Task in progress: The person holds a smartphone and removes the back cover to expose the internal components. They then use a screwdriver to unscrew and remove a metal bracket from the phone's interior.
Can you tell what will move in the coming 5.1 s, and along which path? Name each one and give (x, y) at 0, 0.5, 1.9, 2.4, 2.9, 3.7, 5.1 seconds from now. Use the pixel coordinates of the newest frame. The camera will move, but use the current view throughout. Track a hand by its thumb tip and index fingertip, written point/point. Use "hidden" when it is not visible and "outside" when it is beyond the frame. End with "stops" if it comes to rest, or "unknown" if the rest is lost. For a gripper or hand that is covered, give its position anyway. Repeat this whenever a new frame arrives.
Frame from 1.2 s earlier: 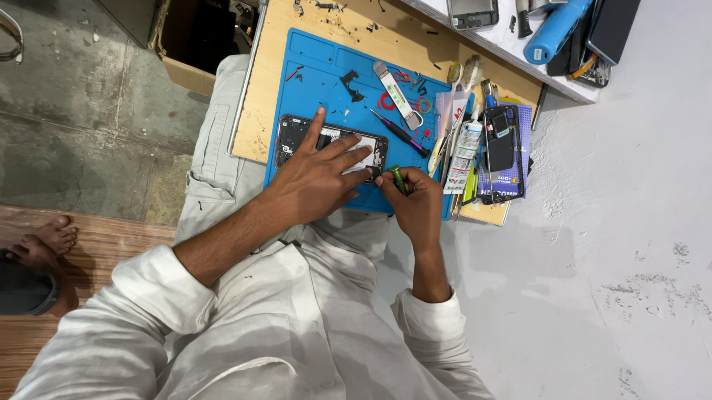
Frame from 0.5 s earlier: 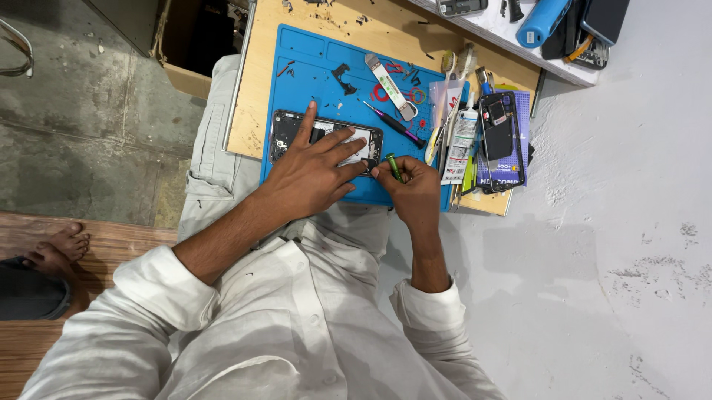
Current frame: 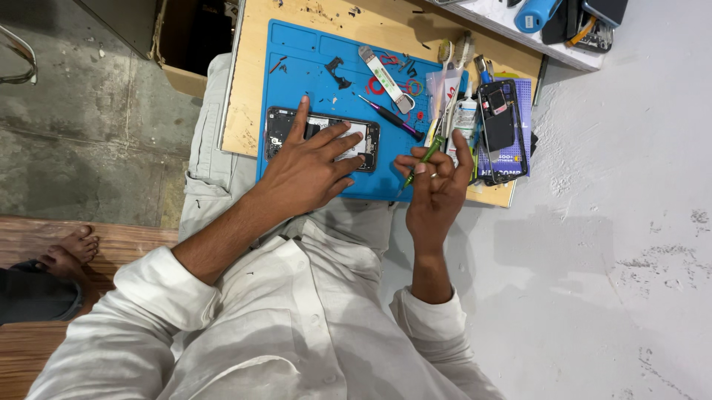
green precision screwdriver: (422, 164) (412, 170) (406, 170) (407, 172) (406, 173) (418, 167) (437, 173)
left hand: (348, 188)/(357, 165) (347, 188)/(356, 165) (348, 188)/(354, 165) (348, 188)/(355, 167) (348, 188)/(356, 165) (325, 138)/(326, 121) (324, 154)/(326, 149)
right hand: (420, 167)/(452, 138) (399, 169)/(430, 170) (386, 170)/(419, 166) (389, 171)/(419, 171) (385, 174)/(417, 176) (402, 168)/(444, 162) (420, 171)/(468, 168)

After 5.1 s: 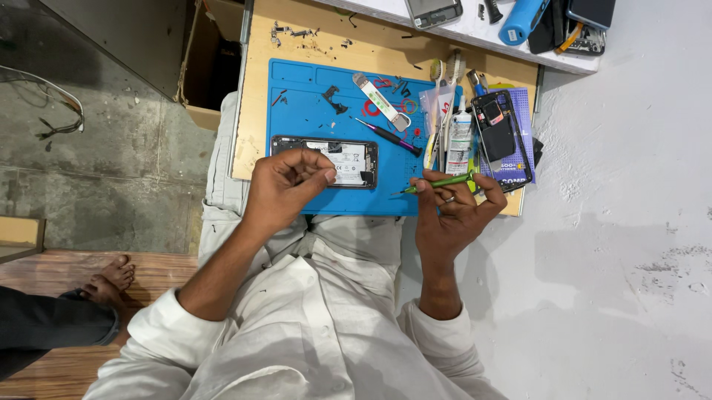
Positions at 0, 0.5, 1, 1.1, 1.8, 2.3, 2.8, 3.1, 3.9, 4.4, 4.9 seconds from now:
green precision screwdriver: (438, 183) (441, 193) (411, 200) (411, 200) (401, 184) (401, 176) (398, 175) (395, 175) (403, 179) (400, 174) (398, 181)
tiny screw: hidden (348, 197) (355, 205) (356, 205) (365, 187) hidden hidden hidden hidden hidden hidden
left hand: (329, 173)/(331, 169) (343, 200)/(336, 185) (355, 211)/(347, 189) (355, 211)/(349, 189) (365, 192)/(371, 168) (367, 201)/(381, 162) (367, 203)/(380, 161) (367, 202)/(380, 157) (299, 190)/(258, 118) (306, 190)/(274, 119) (309, 190)/(275, 122)
right hand: (422, 183)/(469, 176) (424, 191)/(483, 189) (393, 200)/(450, 194) (390, 200)/(448, 194) (385, 184)/(427, 182) (385, 179)/(418, 176) (384, 179)/(415, 173) (382, 180)/(409, 175) (388, 177)/(420, 177) (390, 180)/(416, 176) (380, 176)/(415, 177)

